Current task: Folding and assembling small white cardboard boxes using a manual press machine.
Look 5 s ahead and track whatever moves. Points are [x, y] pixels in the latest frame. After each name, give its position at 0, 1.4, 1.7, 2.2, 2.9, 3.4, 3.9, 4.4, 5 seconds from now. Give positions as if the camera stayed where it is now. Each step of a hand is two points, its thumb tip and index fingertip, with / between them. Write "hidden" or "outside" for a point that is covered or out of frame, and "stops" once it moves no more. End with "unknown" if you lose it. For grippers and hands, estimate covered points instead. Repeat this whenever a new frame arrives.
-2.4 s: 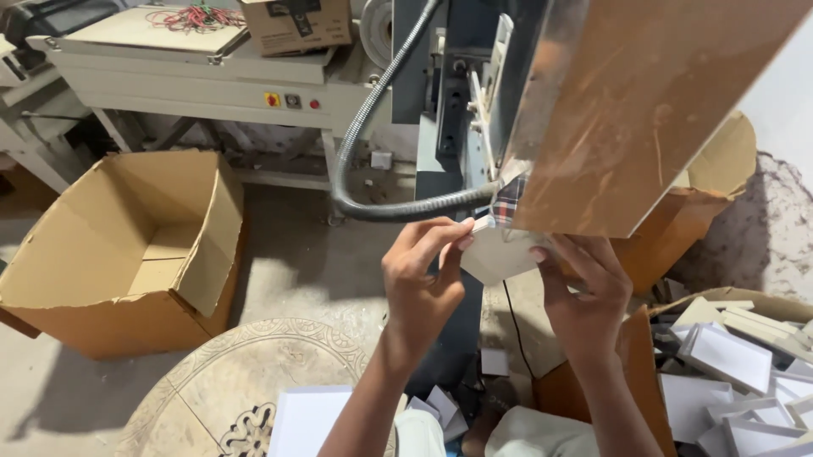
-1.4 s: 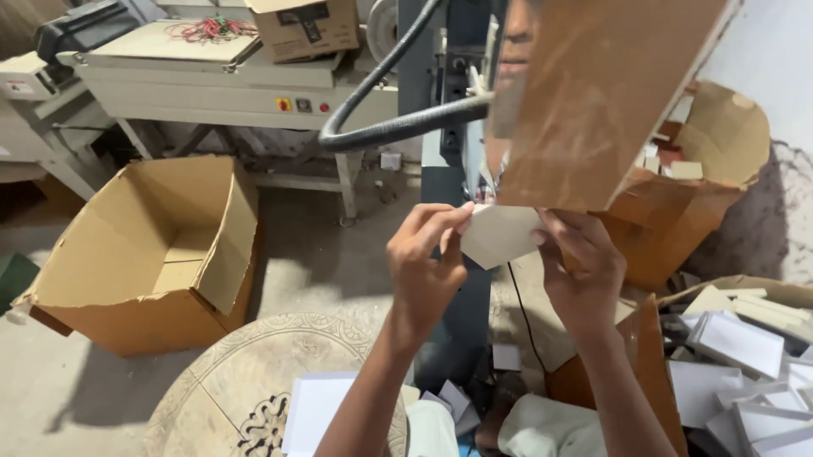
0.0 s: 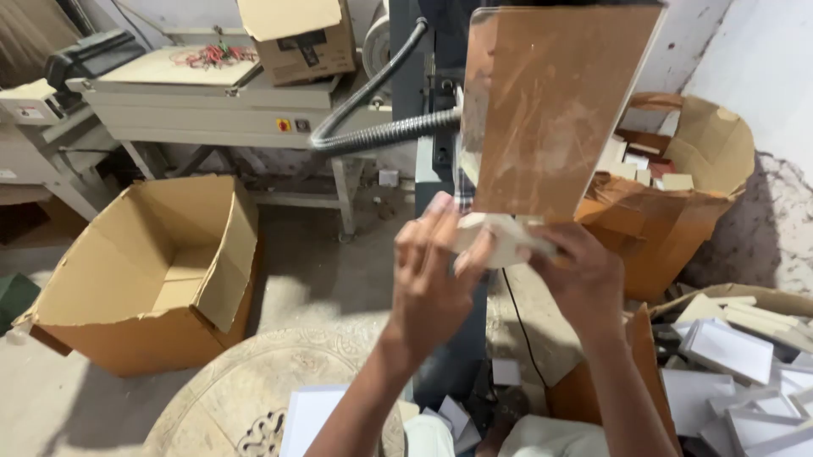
small white cardboard box: [498, 237] [489, 403] [490, 446] [515, 450] [524, 448] [524, 453] [549, 456] hidden hidden
small white cardboard box: [313, 419] [313, 419] [313, 419] [313, 419] [313, 419] [313, 419] [313, 419] [317, 412] [504, 292]
left hand: [460, 242]/[482, 224] [450, 446]/[445, 351] outside/[453, 396] outside/[475, 412] [477, 443]/[484, 411] outside/[480, 408] outside/[472, 384] [361, 423]/[350, 421] [467, 288]/[465, 271]
right hand: [520, 252]/[534, 228] [530, 446]/[523, 437] outside/[527, 427] outside/[568, 418] outside/[575, 423] outside/[593, 419] outside/[678, 414] outside [533, 306]/[540, 265]

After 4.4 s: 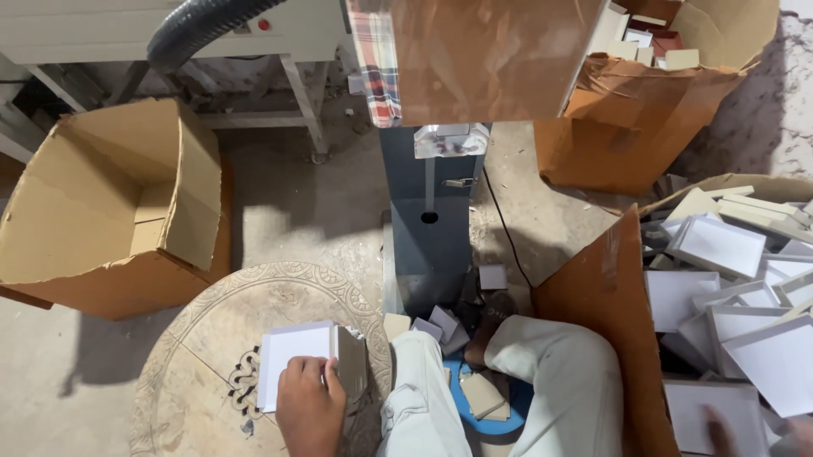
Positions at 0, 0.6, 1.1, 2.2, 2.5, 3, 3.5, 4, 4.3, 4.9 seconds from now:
small white cardboard box: [296, 357] [464, 226] [452, 177] [466, 159] [440, 167] [442, 166] [455, 164] [439, 178] [439, 182] [469, 207]
left hand: [336, 365]/[325, 364] [411, 231]/[404, 212] [400, 158]/[406, 142] [435, 185]/[447, 165] [381, 164]/[387, 143] [383, 171]/[386, 147] [390, 167]/[397, 149] [379, 173]/[383, 148] [379, 171]/[387, 143] [425, 238]/[397, 176]
right hand: [668, 404]/[736, 368] [494, 239]/[499, 193] [482, 161]/[488, 140] [484, 177]/[488, 145] [477, 161]/[487, 133] [477, 162]/[485, 130] [484, 159]/[511, 107] [484, 156]/[530, 109] [486, 161]/[522, 129] [506, 232]/[555, 171]

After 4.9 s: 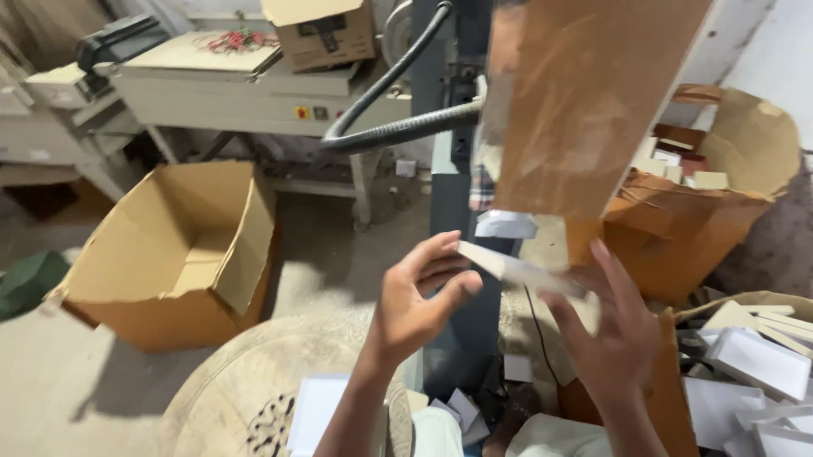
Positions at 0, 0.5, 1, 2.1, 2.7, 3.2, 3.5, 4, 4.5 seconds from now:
small white cardboard box: [514, 269] [521, 390] [540, 435] hidden hidden hidden hidden hidden hidden
small white cardboard box: [319, 413] [319, 413] [319, 413] [500, 313] [495, 250] [516, 242] [496, 237] [519, 232] [493, 238]
left hand: [479, 285]/[458, 233] [469, 455]/[451, 310] outside/[470, 351] [472, 288]/[467, 287] [466, 224]/[466, 220] [506, 253]/[518, 235] [462, 222]/[465, 210] [496, 243]/[516, 230] [453, 226]/[463, 209]
right hand: [548, 295]/[596, 247] [544, 455]/[590, 374] outside/[627, 379] [529, 319]/[544, 274] [535, 235]/[540, 222] [533, 256]/[541, 232] [531, 234]/[543, 214] [538, 250]/[546, 224] [532, 238]/[536, 215]

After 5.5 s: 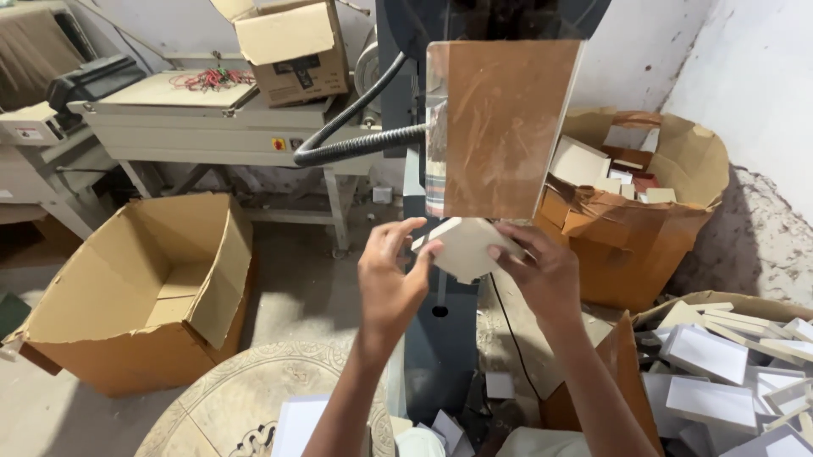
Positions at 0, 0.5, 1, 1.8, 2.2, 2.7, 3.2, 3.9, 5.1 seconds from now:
small white cardboard box: [465, 248] [476, 370] [493, 395] [507, 412] [786, 435] outside stops
small white cardboard box: [300, 425] [300, 425] [300, 425] [300, 425] [300, 425] [311, 425] [466, 332] [463, 243] [477, 233]
left hand: [437, 249]/[420, 218] [446, 424]/[430, 314] outside/[435, 343] outside/[431, 346] [388, 447]/[371, 400] [343, 443]/[340, 440] [432, 332]/[429, 318] [428, 245]/[435, 228] [441, 240]/[449, 228]
right hand: [493, 251]/[502, 228] [502, 423]/[500, 399] outside/[574, 334] outside/[584, 355] outside outside/[601, 442] [492, 332]/[505, 287] [500, 246]/[504, 231] [494, 252]/[511, 216]

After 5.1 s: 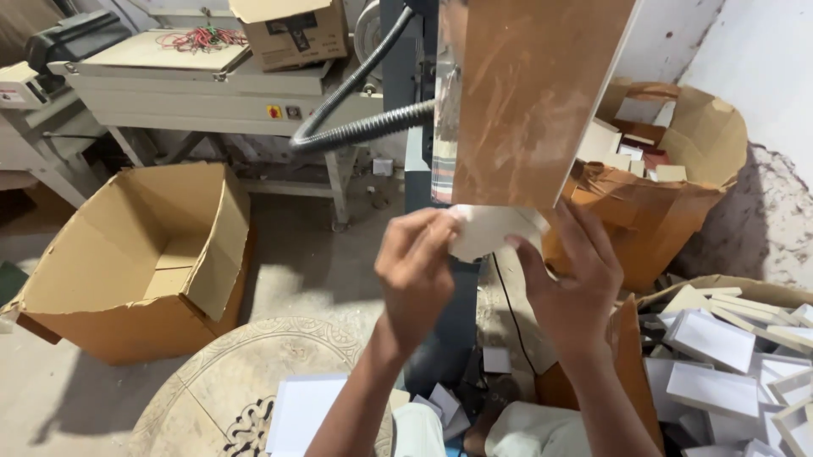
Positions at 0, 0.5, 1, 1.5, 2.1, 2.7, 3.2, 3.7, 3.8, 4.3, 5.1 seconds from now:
small white cardboard box: [493, 230] [472, 235] [472, 246] [493, 274] [560, 428] [626, 431] [674, 400] outside outside stops
small white cardboard box: [306, 413] [306, 413] [306, 413] [306, 413] [306, 413] [306, 413] [306, 413] [314, 408] [315, 410] [451, 380] [478, 250]
left hand: [449, 234]/[460, 221] [437, 231]/[443, 217] [434, 230]/[439, 211] [460, 271]/[426, 212] outside/[424, 296] outside/[466, 306] outside/[488, 328] [341, 430]/[330, 430] [344, 432]/[335, 434] [411, 395]/[409, 389] [436, 239]/[446, 222]
right hand: [507, 248]/[529, 210] [504, 237]/[511, 212] [505, 242]/[508, 219] [518, 278]/[527, 255] outside/[606, 302] outside/[662, 323] outside/[661, 349] unknown

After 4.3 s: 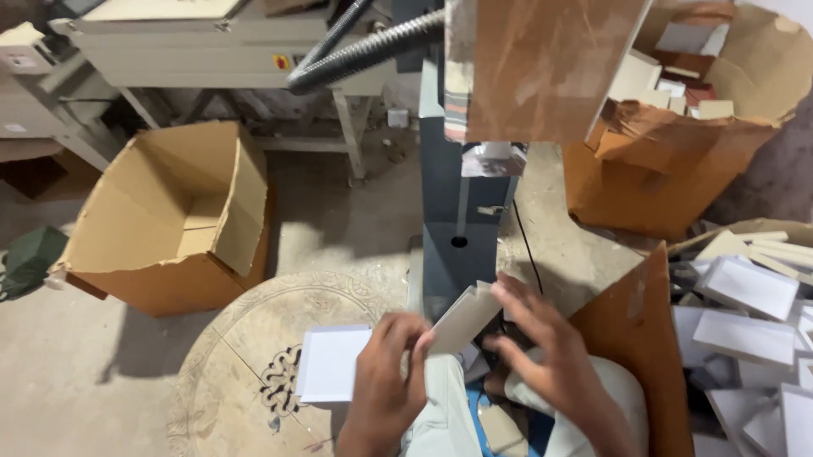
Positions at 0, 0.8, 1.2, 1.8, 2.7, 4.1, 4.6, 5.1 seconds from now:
small white cardboard box: [462, 321] [488, 189] [500, 193] [485, 186] [502, 182] [522, 311] [574, 349] hidden
small white cardboard box: [333, 363] [333, 363] [333, 363] [333, 363] [333, 363] [333, 363] [333, 363] [330, 345]
left hand: [424, 336]/[421, 331] [444, 181]/[453, 162] [483, 196]/[490, 181] [452, 169]/[455, 156] [458, 183]/[471, 166] [471, 386]/[450, 234] [509, 411]/[489, 276] [356, 366]/[351, 368]
right hand: [495, 343]/[500, 288] [525, 185]/[532, 165] [518, 205]/[526, 174] [517, 184]/[527, 157] [513, 193]/[523, 162] [545, 381]/[562, 338] [604, 441]/[681, 304] unknown

